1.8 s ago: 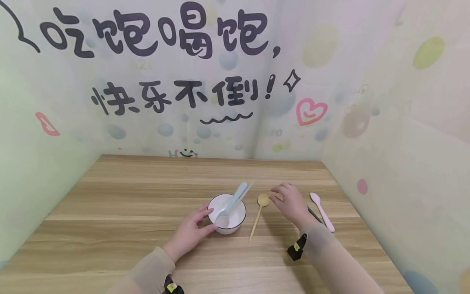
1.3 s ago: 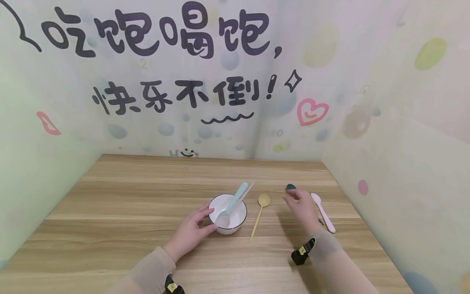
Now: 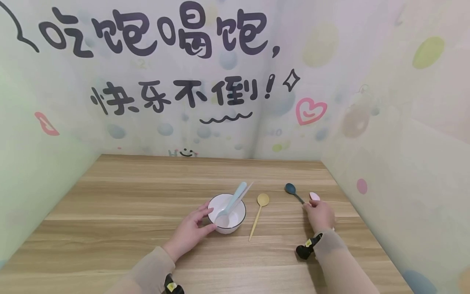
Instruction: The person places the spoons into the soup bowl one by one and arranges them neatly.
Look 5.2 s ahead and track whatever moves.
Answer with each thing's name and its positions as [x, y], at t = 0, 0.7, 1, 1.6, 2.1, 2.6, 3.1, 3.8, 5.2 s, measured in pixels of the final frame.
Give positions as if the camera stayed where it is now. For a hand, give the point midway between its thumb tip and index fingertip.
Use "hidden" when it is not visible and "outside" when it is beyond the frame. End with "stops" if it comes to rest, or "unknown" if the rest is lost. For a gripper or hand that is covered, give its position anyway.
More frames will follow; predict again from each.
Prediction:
dark teal spoon: [300, 198] [299, 199] [299, 199] [296, 194] [289, 189] [280, 186] [268, 188] [251, 202] [233, 212]
right hand: [306, 203] [301, 204] [300, 204] [298, 201] [292, 197] [284, 193] [275, 195] [261, 203] [241, 207]

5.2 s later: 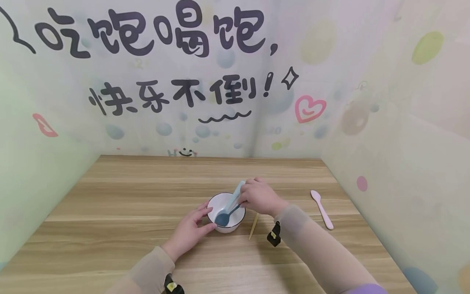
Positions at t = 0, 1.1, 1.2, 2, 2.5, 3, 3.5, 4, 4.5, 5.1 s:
right hand: [240, 206] [244, 195] [246, 195] [269, 199] [279, 200] [293, 201] [311, 204] [321, 208] [320, 211] [320, 211]

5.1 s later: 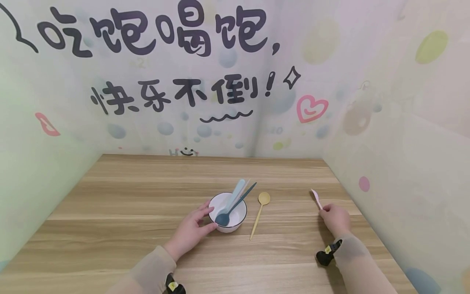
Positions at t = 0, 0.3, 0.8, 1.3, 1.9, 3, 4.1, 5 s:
pink spoon: [319, 204] [321, 205] [320, 206] [319, 203] [319, 205] [317, 205] [295, 193] [261, 200]
right hand: [321, 212] [323, 209] [322, 210] [321, 208] [318, 209] [320, 208] [301, 196] [275, 200]

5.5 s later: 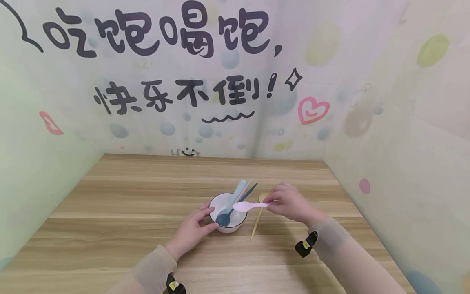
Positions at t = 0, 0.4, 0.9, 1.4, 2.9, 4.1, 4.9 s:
pink spoon: [254, 206] [243, 210] [238, 212] [237, 213] [233, 209] [237, 206] [237, 206]
right hand: [264, 207] [254, 207] [247, 208] [244, 208] [243, 199] [266, 201] [259, 213]

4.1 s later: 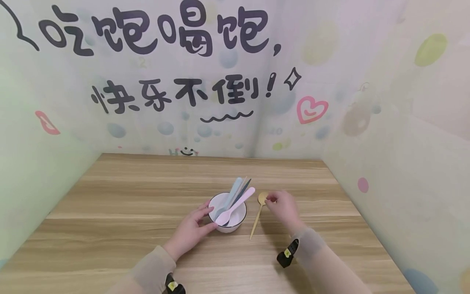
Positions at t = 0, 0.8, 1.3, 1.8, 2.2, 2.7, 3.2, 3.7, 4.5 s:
yellow spoon: [258, 213] [258, 213] [268, 212] [272, 209] stops
right hand: [265, 201] [258, 212] [265, 212] [273, 213] [276, 215] stops

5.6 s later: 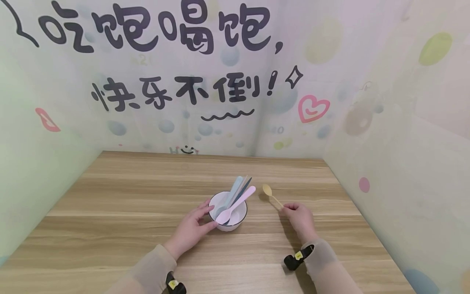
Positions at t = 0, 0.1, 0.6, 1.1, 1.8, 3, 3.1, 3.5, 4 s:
yellow spoon: [276, 200] [277, 199] [278, 195] [277, 190] [264, 193] [243, 211] [242, 210] [239, 211] hidden
right hand: [281, 209] [282, 207] [283, 203] [282, 199] [273, 200] [255, 210] [253, 210] [249, 209] unknown

